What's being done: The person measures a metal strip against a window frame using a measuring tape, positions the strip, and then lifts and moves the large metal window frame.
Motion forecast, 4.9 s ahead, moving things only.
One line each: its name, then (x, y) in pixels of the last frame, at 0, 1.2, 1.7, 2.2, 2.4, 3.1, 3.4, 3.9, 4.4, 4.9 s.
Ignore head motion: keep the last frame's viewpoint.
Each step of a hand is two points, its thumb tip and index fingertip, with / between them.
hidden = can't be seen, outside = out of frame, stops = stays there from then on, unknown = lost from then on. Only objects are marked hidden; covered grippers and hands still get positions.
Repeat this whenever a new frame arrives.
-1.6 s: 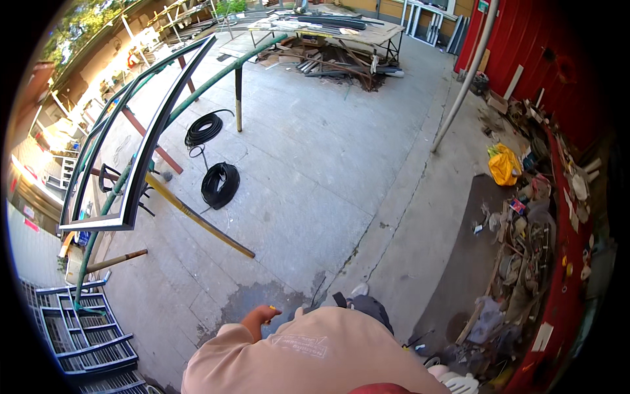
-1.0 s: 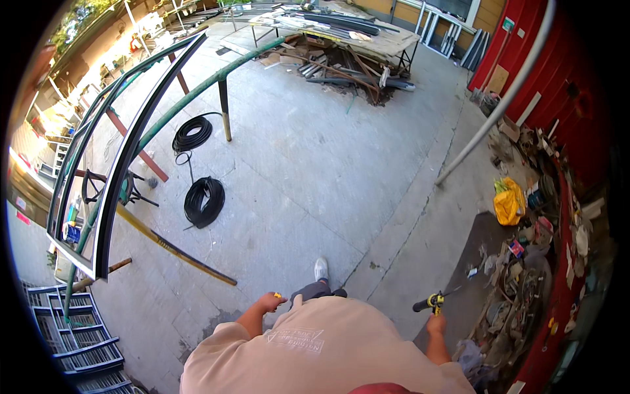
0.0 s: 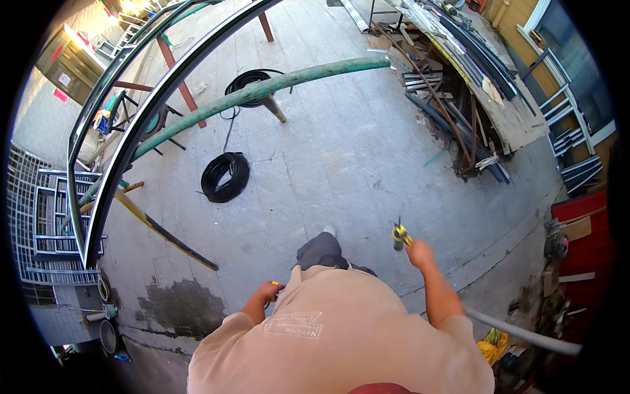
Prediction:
yellow and black caulking gun: (400, 236) (359, 103) (360, 83) (351, 78) stops
yellow tape measure: (276, 284) (379, 219) (380, 167) (354, 121) (343, 103) (315, 63) (307, 34) (297, 23) (309, 37) (320, 47)
left hand: (285, 287)/(278, 290) (386, 211)/(383, 222) (383, 158)/(385, 167) (413, 155)/(417, 163) (394, 130)/(394, 142) (307, 58)/(311, 62) (297, 29)/(300, 32) (286, 20)/(290, 22) (297, 38)/(297, 37) (322, 79)/(313, 79)
right hand: (405, 248)/(413, 250) (358, 129)/(361, 130) (369, 136)/(375, 139) (371, 89)/(375, 95) (339, 41)/(341, 45) outside outside outside (283, 7)/(271, 5) (302, 23)/(286, 21)

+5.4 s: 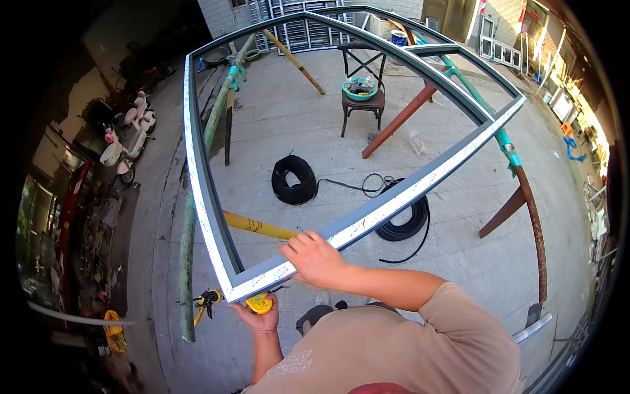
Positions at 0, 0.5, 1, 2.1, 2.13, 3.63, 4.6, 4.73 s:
yellow tape measure: (260, 303) (278, 302) (248, 276) (246, 216) (245, 216) (226, 231) (254, 188) (248, 184)
left hand: (228, 301)/(245, 284) (251, 294)/(265, 284) (220, 264)/(236, 257) (225, 192)/(247, 204) (225, 192)/(247, 204) (213, 209)/(222, 215) (247, 163)/(253, 174) (242, 160)/(247, 170)
right hand: (290, 276)/(288, 253) (412, 203)/(413, 170) (380, 191)/(388, 163) (397, 144)/(408, 123) (396, 144)/(408, 123) (414, 177)/(427, 157) (419, 157)/(432, 127) (417, 156)/(432, 128)

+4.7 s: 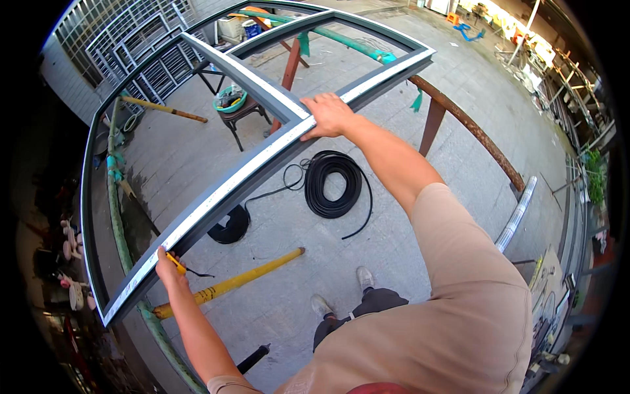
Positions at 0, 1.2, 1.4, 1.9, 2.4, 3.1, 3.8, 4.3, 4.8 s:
yellow tape measure: (176, 263) (159, 261) (155, 278) (146, 304) (181, 298) (153, 287) (209, 294) (208, 272) (173, 279)
left hand: (157, 245)/(167, 252) (145, 239)/(152, 249) (141, 256)/(147, 264) (131, 285)/(138, 290) (161, 279)/(169, 282) (141, 268)/(145, 271) (189, 273)/(186, 269) (212, 256)/(202, 255) (167, 264)/(162, 259)
right hand: (303, 140)/(305, 102) (313, 151)/(327, 121) (315, 179)/(328, 151) (308, 252)/(315, 228) (416, 170)/(426, 168) (393, 198)/(407, 205) (375, 225)/(387, 214) (374, 233)/(396, 225) (307, 288)/(332, 279)

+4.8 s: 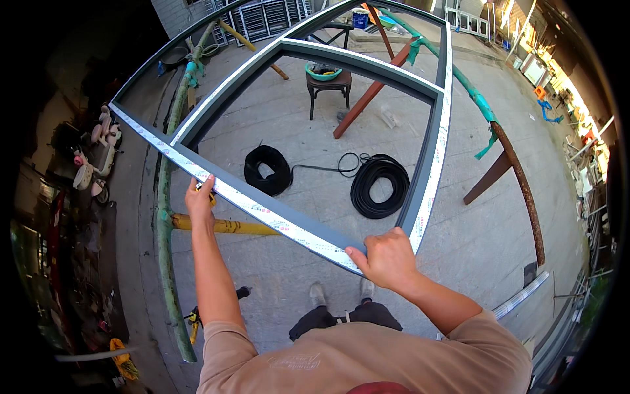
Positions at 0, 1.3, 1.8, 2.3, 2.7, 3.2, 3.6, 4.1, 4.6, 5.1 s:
yellow tape measure: (209, 195) (217, 223) (239, 243) hidden hidden hidden hidden hidden hidden hidden
left hand: (211, 177)/(207, 171) (232, 212)/(223, 207) (256, 233)/(237, 229) (259, 229)/(236, 241) (223, 257)/(206, 257) (206, 258)/(194, 260) (197, 279)/(186, 281) (213, 279)/(188, 284) (184, 264)/(169, 268) (165, 266)/(151, 273)
right hand: (351, 253)/(374, 256) (423, 141)/(428, 121) (428, 117)/(423, 88) (423, 118)/(424, 100) (415, 139)/(418, 120) (416, 145)/(422, 126) (416, 158)/(420, 139) (427, 170)/(434, 150) (407, 174)/(416, 157) (399, 169)/(409, 151)

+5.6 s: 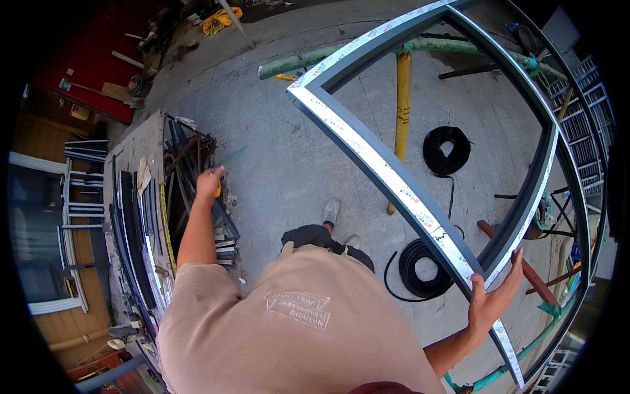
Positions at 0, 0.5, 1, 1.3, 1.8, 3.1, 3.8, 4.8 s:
yellow tape measure: (218, 190) (253, 276) (197, 184) (207, 166) hidden (329, 18) (449, 3) (494, 17)
left hand: (219, 175)/(215, 178) (260, 263)/(259, 268) (206, 170)/(205, 171) (220, 152)/(221, 157) (224, 116)/(221, 120) (342, 20)/(338, 23) outside/(463, 9) (505, 16)/(502, 21)
right hand: (471, 270)/(516, 248) (344, 146)/(366, 105) (334, 74)/(369, 66) (346, 66)/(377, 71) (355, 84)/(392, 85) (416, 42)/(422, 57) (432, 41)/(422, 50) (466, 23)/(456, 30)

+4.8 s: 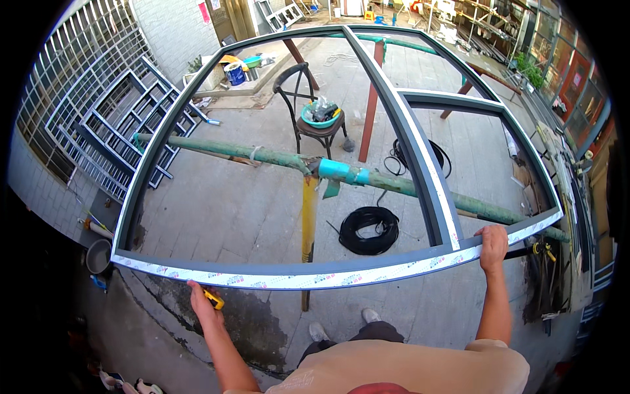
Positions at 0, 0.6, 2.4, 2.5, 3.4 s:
yellow tape measure: (214, 298) (186, 267) (173, 199) (174, 191) (200, 207)
left hand: (187, 282)/(203, 283) (165, 249)/(178, 249) (164, 180)/(173, 184) (164, 171)/(173, 177) (194, 186)/(205, 193)
right hand: (487, 227)/(482, 239) (446, 221)/(453, 232) (387, 199)/(397, 213) (383, 191)/(393, 204) (413, 181)/(420, 196)

